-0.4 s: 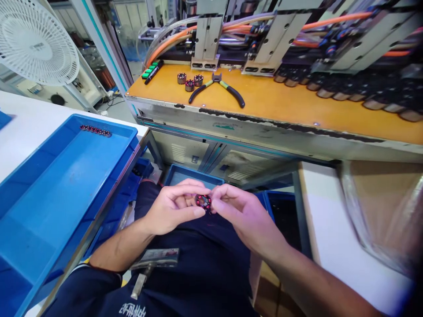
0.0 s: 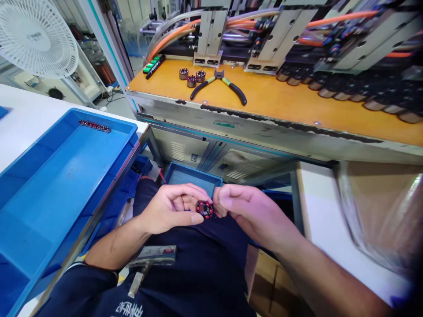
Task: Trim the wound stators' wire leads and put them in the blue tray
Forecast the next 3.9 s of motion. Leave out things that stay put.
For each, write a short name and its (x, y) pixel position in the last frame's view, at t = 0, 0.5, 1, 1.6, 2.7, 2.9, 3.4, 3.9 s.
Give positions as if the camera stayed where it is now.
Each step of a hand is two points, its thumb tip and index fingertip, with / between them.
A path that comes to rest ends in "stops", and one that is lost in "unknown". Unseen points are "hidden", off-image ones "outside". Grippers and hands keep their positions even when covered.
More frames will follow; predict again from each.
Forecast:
red wire-wound stator: (206, 210) (205, 212) (208, 224) (208, 222) (205, 219) (199, 214) (201, 216) (207, 209)
left hand: (204, 223)/(209, 203) (204, 227)/(210, 206) (206, 241)/(212, 214) (208, 241)/(214, 215) (206, 242)/(212, 211) (199, 231)/(207, 208) (196, 228)/(209, 208) (209, 238)/(215, 194)
right hand: (219, 198)/(225, 213) (223, 213)/(232, 225) (205, 200)/(216, 211) (215, 214)/(218, 226) (219, 223)/(229, 239) (231, 220)/(225, 217) (218, 214)/(212, 220) (221, 208)/(217, 213)

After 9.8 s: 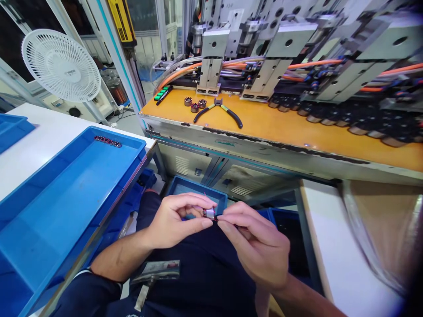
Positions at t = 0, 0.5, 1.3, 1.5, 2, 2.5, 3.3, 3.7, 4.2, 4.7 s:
red wire-wound stator: (209, 213) (203, 216) (186, 195) (180, 194) (183, 195) (190, 200) (191, 203) (191, 205) (188, 207) (189, 207)
green and black wire cutters: (218, 109) (218, 109) (220, 102) (222, 130) (226, 221) (212, 234) (217, 230) (224, 238) (220, 238) (214, 243)
left hand: (212, 226)/(214, 211) (207, 227)/(218, 216) (187, 203)/(191, 197) (181, 201)/(184, 195) (184, 204)/(187, 198) (191, 211)/(195, 204) (193, 213)/(195, 207) (191, 216)/(181, 199) (186, 212)/(191, 202) (186, 216)/(188, 206)
right hand: (222, 222)/(219, 225) (229, 228)/(215, 223) (204, 114)/(213, 107) unknown

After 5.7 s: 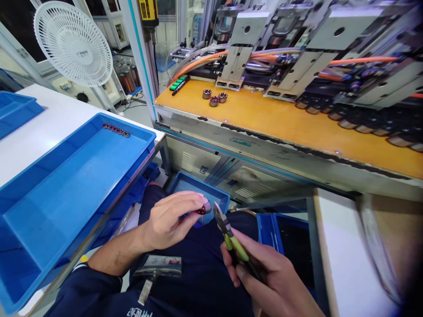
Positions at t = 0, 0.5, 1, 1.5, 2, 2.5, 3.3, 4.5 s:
red wire-wound stator: (204, 208) (175, 219) (118, 151) (129, 136) stops
green and black wire cutters: (231, 240) (281, 108) (273, 106) (267, 104) (262, 103) (271, 100) (274, 108) (274, 108)
red wire-wound stator: (214, 101) (214, 101) (214, 101) (214, 101) (214, 101) (206, 98) (215, 191) (217, 203)
left hand: (199, 216)/(208, 204) (175, 223)/(177, 207) (123, 148)/(123, 149) (135, 136)/(131, 134) (164, 109)/(159, 98) (219, 100)/(212, 80) (217, 205)/(209, 168) (222, 220)/(212, 174)
right hand: (230, 258)/(211, 231) (280, 124)/(285, 104) unknown

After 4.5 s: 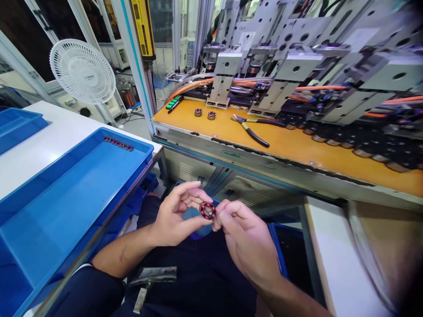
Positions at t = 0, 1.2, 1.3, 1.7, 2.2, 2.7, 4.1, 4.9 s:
red wire-wound stator: (208, 210) (210, 220) (212, 223) (216, 235) (211, 225) (212, 231) (212, 228) (212, 226)
left hand: (211, 226)/(201, 184) (212, 235)/(216, 213) (214, 236)/(218, 216) (216, 249)/(223, 229) (212, 238)/(216, 217) (212, 249)/(220, 221) (214, 250)/(219, 221) (200, 245)/(195, 225)
right hand: (221, 214)/(222, 226) (226, 220)/(231, 232) (224, 222)/(229, 233) (221, 226)/(220, 219) (219, 214)/(224, 228) (222, 223)/(226, 239) (226, 228)/(220, 231) (227, 226)/(222, 227)

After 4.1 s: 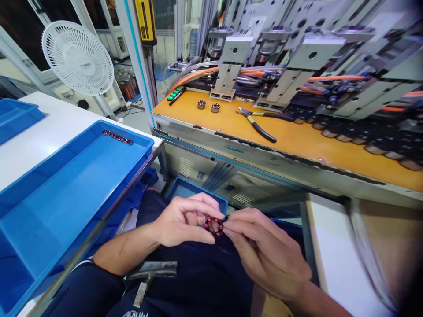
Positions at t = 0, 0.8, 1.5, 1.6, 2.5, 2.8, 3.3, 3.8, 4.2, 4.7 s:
red wire-wound stator: (214, 225) (214, 223) (212, 219) (213, 227) (213, 231) (213, 214) (213, 224) (213, 212) (213, 209) (219, 206)
left hand: (216, 248)/(222, 218) (203, 244)/(197, 223) (202, 248)/(198, 222) (197, 242)/(195, 221) (205, 221)/(215, 219) (208, 230)/(209, 210) (208, 214)/(217, 225) (215, 225)/(204, 210) (212, 223)/(211, 206) (200, 190)/(203, 189)
right hand: (229, 226)/(222, 229) (229, 224)/(224, 225) (228, 221)/(225, 222) (228, 226)/(224, 228) (226, 229)/(224, 233) (230, 220)/(226, 219) (229, 220)/(223, 224) (230, 215)/(229, 218) (217, 217)/(221, 226) (217, 210)/(218, 202)

